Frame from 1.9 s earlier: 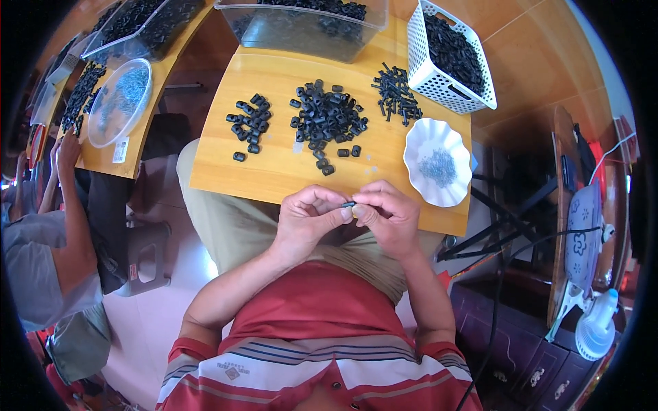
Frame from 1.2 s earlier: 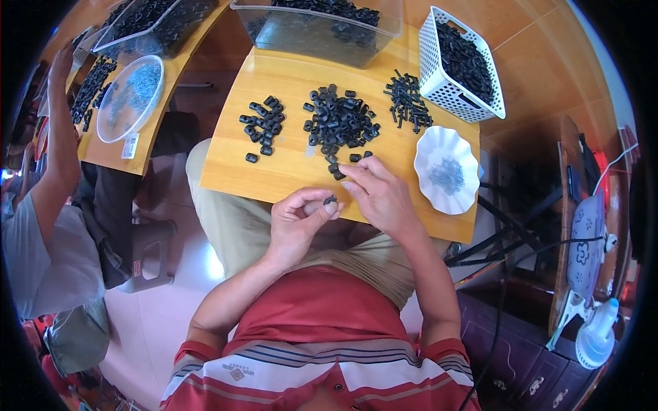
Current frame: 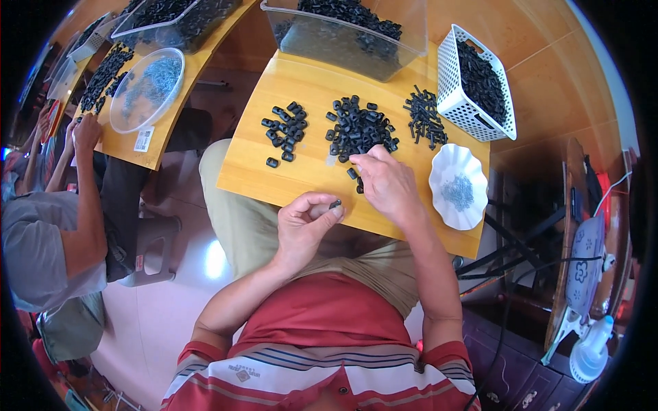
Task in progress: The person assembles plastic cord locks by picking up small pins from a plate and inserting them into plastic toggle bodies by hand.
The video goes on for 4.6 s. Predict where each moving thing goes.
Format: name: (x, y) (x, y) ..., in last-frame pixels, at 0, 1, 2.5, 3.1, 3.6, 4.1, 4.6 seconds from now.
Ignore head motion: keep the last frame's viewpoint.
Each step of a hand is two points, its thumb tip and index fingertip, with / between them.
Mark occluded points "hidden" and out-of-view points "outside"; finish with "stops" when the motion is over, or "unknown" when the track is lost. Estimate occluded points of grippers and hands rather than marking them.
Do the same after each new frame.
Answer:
black plastic toggle body: (335, 204) (337, 204) (348, 201) (354, 203) (360, 205) (357, 211) (359, 213)
left hand: (337, 211)/(332, 197) (338, 211)/(336, 198) (348, 208)/(347, 196) (353, 209)/(352, 198) (356, 214)/(354, 195) (356, 216)/(352, 198) (357, 217)/(352, 202)
right hand: (363, 168)/(355, 160) (364, 171)/(364, 166) (370, 189)/(365, 188) (365, 202)/(360, 192) (366, 209)/(365, 200) (361, 214)/(360, 205) (365, 213)/(362, 210)

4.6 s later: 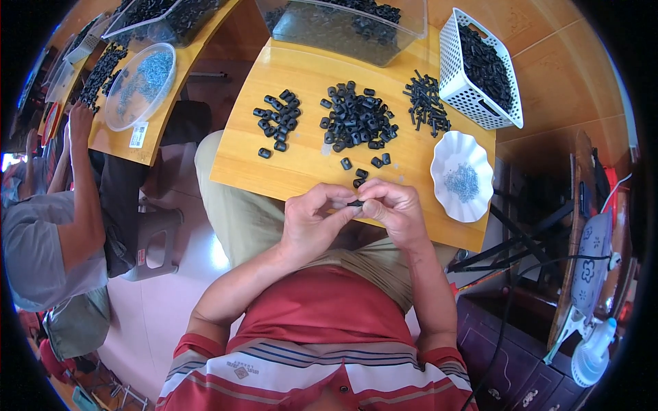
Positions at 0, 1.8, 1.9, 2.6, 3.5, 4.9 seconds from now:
left hand: (354, 209)/(348, 193) (354, 218)/(354, 206) (354, 218)/(354, 207) (342, 206)/(342, 197) (340, 198)/(341, 189) (350, 203)/(354, 191)
right hand: (362, 205)/(359, 201) (356, 212)/(356, 198) (356, 212)/(356, 200) (410, 104)/(413, 93) (334, 106)/(328, 101) (448, 188)/(451, 176)

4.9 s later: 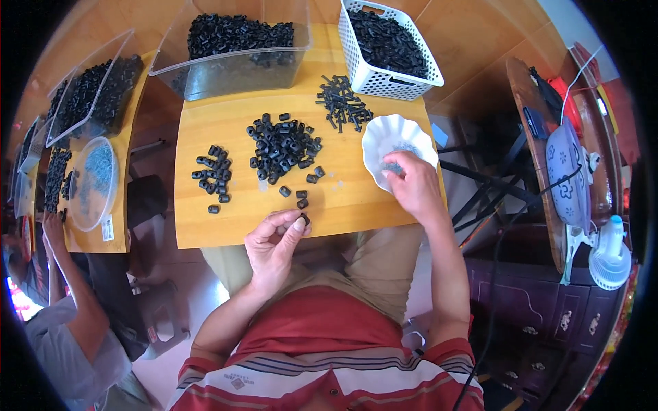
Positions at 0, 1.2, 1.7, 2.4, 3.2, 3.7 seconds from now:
black plastic toggle body: (304, 219) (318, 232) (324, 232) hidden hidden hidden
small metal spring pin: hidden hidden hidden (389, 156) (398, 168) (402, 166)
left hand: (299, 226)/(298, 213) (315, 240)/(313, 229) (322, 240)/(321, 229) (355, 211)/(350, 211) (397, 171)/(394, 171) (398, 172)/(393, 167)
right hand: (389, 174)/(388, 161) (386, 164)/(381, 158) (390, 158)/(386, 153) (392, 157)/(391, 147) (402, 167)/(400, 159) (409, 165)/(400, 167)

